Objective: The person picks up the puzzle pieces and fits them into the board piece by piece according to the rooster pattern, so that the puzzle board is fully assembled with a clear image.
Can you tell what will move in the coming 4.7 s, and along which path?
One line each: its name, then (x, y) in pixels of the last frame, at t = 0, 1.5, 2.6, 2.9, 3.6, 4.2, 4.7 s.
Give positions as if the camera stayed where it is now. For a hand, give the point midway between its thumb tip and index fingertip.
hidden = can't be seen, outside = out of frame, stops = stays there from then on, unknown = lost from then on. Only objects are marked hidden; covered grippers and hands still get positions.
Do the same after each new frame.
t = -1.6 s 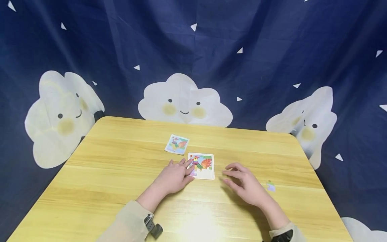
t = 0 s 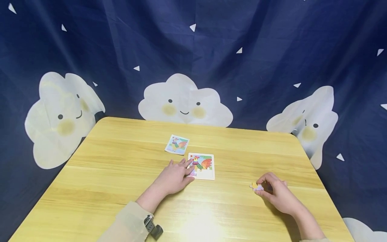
yellow and lavender puzzle piece: (257, 187) (253, 182) (213, 172) (207, 172) (200, 172) stops
right hand: (256, 190) (249, 184) (210, 175) (202, 174) (196, 174) (201, 175) (201, 175)

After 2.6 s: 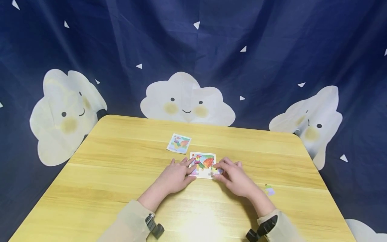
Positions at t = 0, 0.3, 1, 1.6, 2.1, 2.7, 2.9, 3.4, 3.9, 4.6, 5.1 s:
yellow and lavender puzzle piece: (215, 171) (209, 171) (202, 171) stops
green and lavender puzzle piece: (270, 190) (270, 190) (270, 190) (270, 190) (270, 190) (270, 190) (270, 190) (270, 190) (270, 190) (269, 190) (260, 187)
right hand: (212, 174) (204, 173) (198, 173) (203, 174) (203, 174) (206, 174) (216, 175) (251, 182) (268, 189) (267, 192) (258, 190)

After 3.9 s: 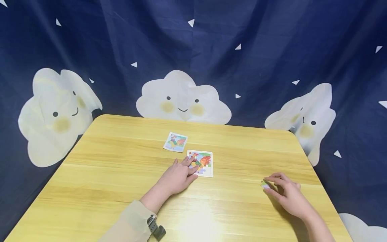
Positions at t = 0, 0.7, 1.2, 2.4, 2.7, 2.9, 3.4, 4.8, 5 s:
green and lavender puzzle piece: (265, 186) (264, 187) (256, 184) (245, 176) (231, 172) (222, 172) (209, 169) stops
right hand: (264, 186) (263, 188) (255, 187) (242, 176) (229, 172) (219, 172) (206, 170) stops

